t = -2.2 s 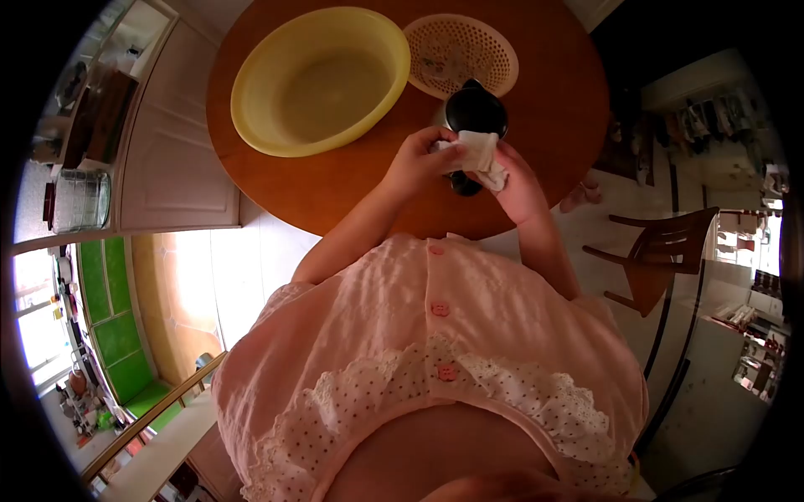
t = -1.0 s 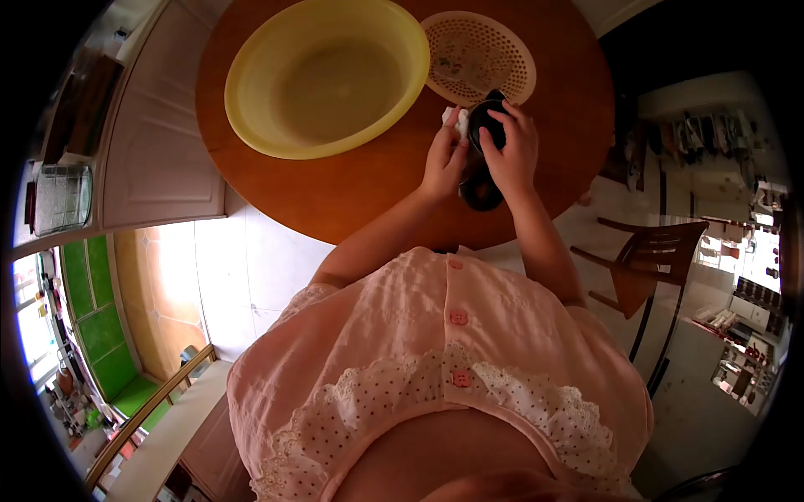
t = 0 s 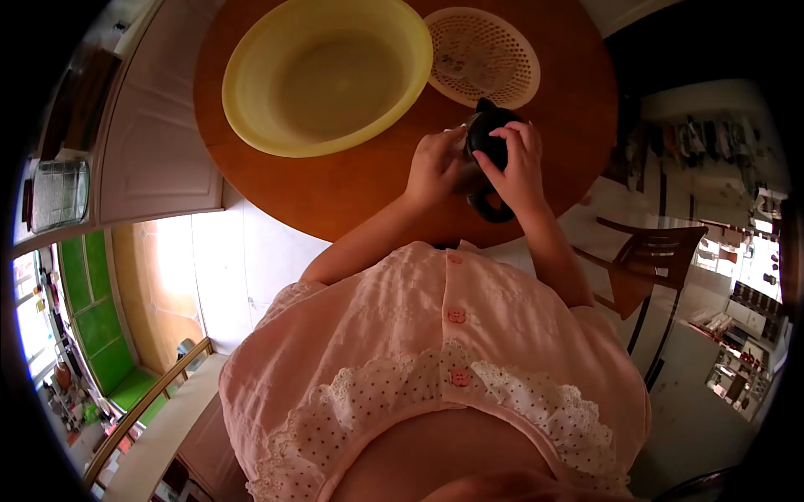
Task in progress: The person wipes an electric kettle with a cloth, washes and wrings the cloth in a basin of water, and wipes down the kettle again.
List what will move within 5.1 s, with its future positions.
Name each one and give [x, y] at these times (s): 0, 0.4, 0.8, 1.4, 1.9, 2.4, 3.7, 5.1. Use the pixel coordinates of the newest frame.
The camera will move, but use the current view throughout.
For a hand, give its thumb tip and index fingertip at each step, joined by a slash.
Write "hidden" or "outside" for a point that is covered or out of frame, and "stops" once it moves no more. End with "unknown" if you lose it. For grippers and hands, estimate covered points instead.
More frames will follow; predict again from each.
steel electric kettle with black lid: [480, 153] [494, 159] [488, 156] [492, 152] [488, 163] [505, 187] [519, 204] [502, 185]
small white cloth: [454, 131] [456, 143] [458, 127] [454, 165] [450, 204] [477, 190] [580, 166] [531, 156]
left hand: [453, 158]/[459, 132] [463, 150]/[462, 129] [473, 143]/[457, 103] [455, 140]/[449, 135] [470, 185]/[461, 193] [496, 180]/[493, 152] [546, 149]/[554, 124] [531, 115]/[540, 114]
right hand: [479, 155]/[495, 136] [503, 185]/[535, 175] [501, 198]/[526, 172] [534, 142]/[531, 125] [496, 100]/[483, 96] [552, 161]/[558, 151] [573, 166]/[580, 151] [526, 152]/[525, 148]

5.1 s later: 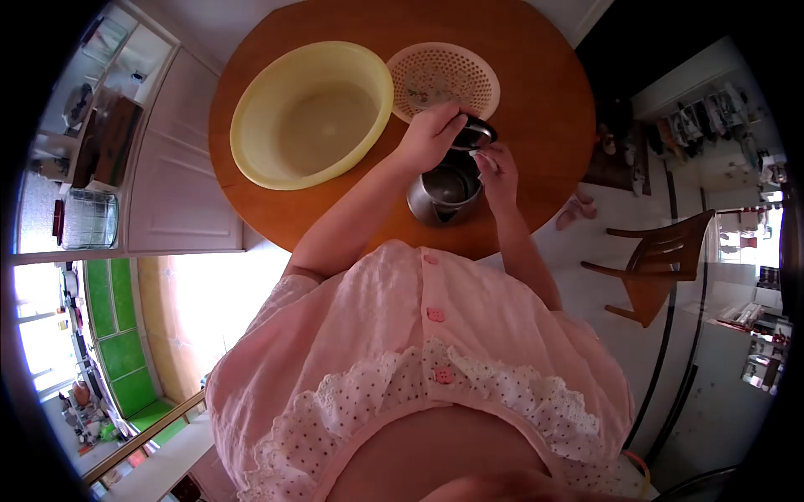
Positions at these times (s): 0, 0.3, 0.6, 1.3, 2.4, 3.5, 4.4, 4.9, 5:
small white cloth: [485, 159] [502, 175] [480, 183] [429, 194] [426, 148] [461, 135] [449, 142] [442, 146] [441, 146]
left hand: [460, 118]/[471, 116] [443, 121]/[447, 109] [475, 177]/[476, 148] [451, 172]/[445, 158] [437, 150]/[432, 139] [455, 139]/[458, 131] [457, 145]/[462, 137] [449, 148]/[452, 140] [441, 143]/[442, 137]
right hand: [478, 157]/[478, 154] [509, 158]/[502, 152] [494, 162]/[477, 156] [451, 178]/[449, 158] [467, 132]/[463, 121] [469, 135]/[469, 123] [479, 123]/[469, 126] [471, 124]/[469, 129] [472, 123]/[469, 128]

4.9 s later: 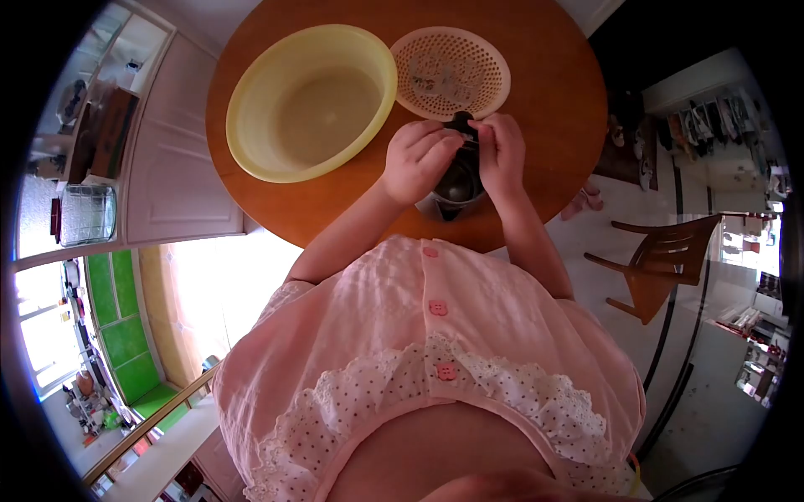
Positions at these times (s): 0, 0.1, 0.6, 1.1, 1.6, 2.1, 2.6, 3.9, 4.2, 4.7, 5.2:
small white cloth: [446, 144] [444, 145] [436, 160] [410, 146] [408, 135] [445, 123] [435, 134] [509, 184] [505, 188] [503, 200] [518, 206]
left hand: [454, 147]/[457, 139] [445, 141]/[445, 135] [436, 145]/[427, 136] [406, 125]/[405, 118] [400, 109]/[412, 105] [442, 122]/[451, 112] [432, 124]/[437, 117] [452, 152]/[455, 144] [496, 195]/[494, 178] [491, 185]/[494, 178] [496, 197]/[502, 185]
right hand: [478, 122]/[476, 126] [479, 120]/[475, 125] [473, 140]/[474, 143] [492, 93]/[482, 105] [492, 92]/[483, 105] [491, 91]/[483, 102] [491, 89]/[482, 101] [518, 178]/[521, 157] [518, 188]/[517, 178] [520, 197]/[527, 174] [530, 190]/[525, 183]

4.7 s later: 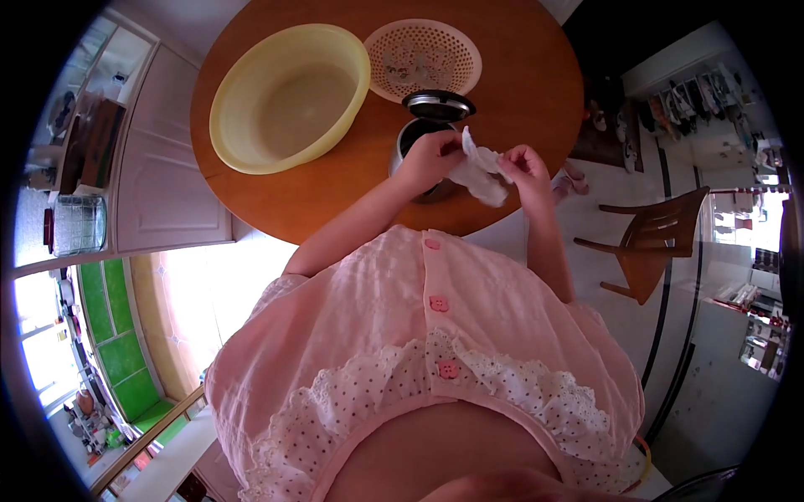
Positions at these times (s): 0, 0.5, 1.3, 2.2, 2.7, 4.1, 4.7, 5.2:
small white cloth: [480, 171] [494, 175] [337, 172] [297, 125] [317, 137] [291, 128] [291, 113] [308, 133]
left hand: [466, 156]/[469, 150] [472, 168]/[477, 156] [314, 152]/[312, 148] [275, 125]/[272, 115] [305, 147]/[310, 131] [268, 128]/[271, 121] [274, 137]/[281, 130] [302, 135]/[305, 113]
right hand: [496, 167]/[502, 145] [505, 158]/[500, 153] [361, 161]/[362, 150] [324, 114]/[325, 106] [319, 143]/[317, 125] [312, 119]/[313, 112] [315, 117]/[315, 116] [313, 143]/[311, 115]

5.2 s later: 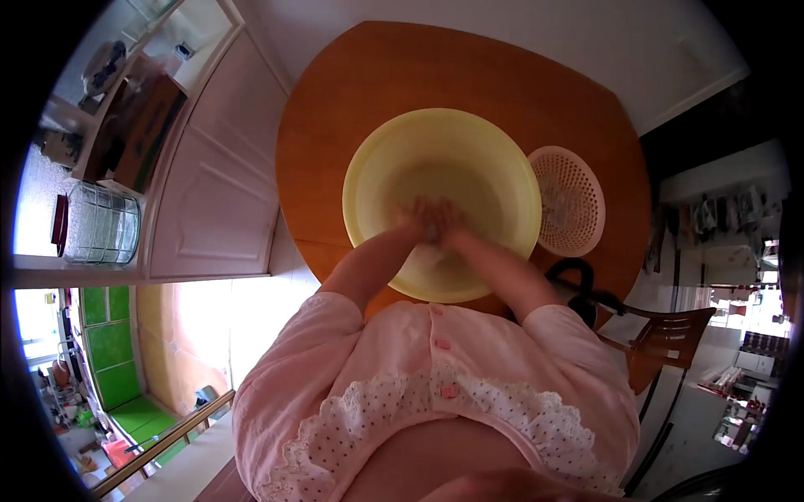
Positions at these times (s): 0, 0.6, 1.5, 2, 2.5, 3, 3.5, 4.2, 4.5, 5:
small white cloth: [432, 231] [442, 207] [428, 230] [430, 222] [441, 209] [435, 235] [434, 244] [452, 215] [423, 214] [451, 227]
left hand: [429, 234]/[434, 208] [408, 186]/[418, 181] [422, 250]/[429, 219] [414, 208]/[414, 201] [418, 203]/[415, 195] [422, 245]/[431, 213] [420, 250]/[427, 224] [431, 232]/[435, 235] [431, 212]/[435, 213] [436, 237]/[448, 224]
right hand: [433, 241]/[434, 208] [473, 194]/[475, 195] [433, 249]/[432, 220] [446, 211]/[449, 198] [470, 208]/[473, 205] [441, 245]/[442, 210] [444, 253]/[430, 222] [474, 201]/[474, 207] [421, 244]/[422, 235] [456, 212]/[431, 237]

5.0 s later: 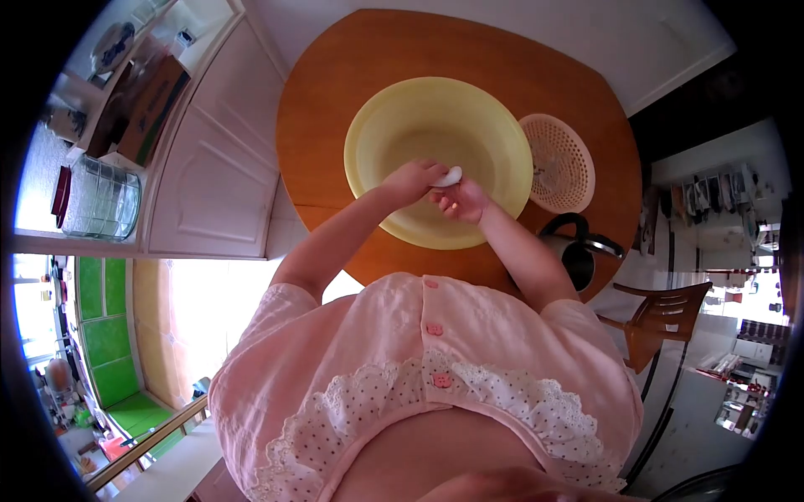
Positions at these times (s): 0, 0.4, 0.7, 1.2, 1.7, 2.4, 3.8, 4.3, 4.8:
small white cloth: [448, 177] [445, 189] [439, 188] [431, 184] [443, 178] [456, 200] [437, 172] [472, 181] hidden
left hand: [434, 187]/[446, 174] [423, 196]/[436, 181] [419, 187]/[432, 175] [420, 174]/[422, 178] [426, 181]/[426, 177] [429, 199]/[441, 193] [426, 164]/[429, 169] [423, 171]/[423, 175] [424, 171]/[426, 176]
right hand: [452, 164]/[430, 187] [454, 177]/[437, 193] [458, 179]/[440, 192] [445, 189]/[444, 180] [455, 182]/[445, 173] [469, 192]/[453, 201] [433, 185]/[436, 168] [474, 155]/[468, 162] [482, 157]/[483, 175]

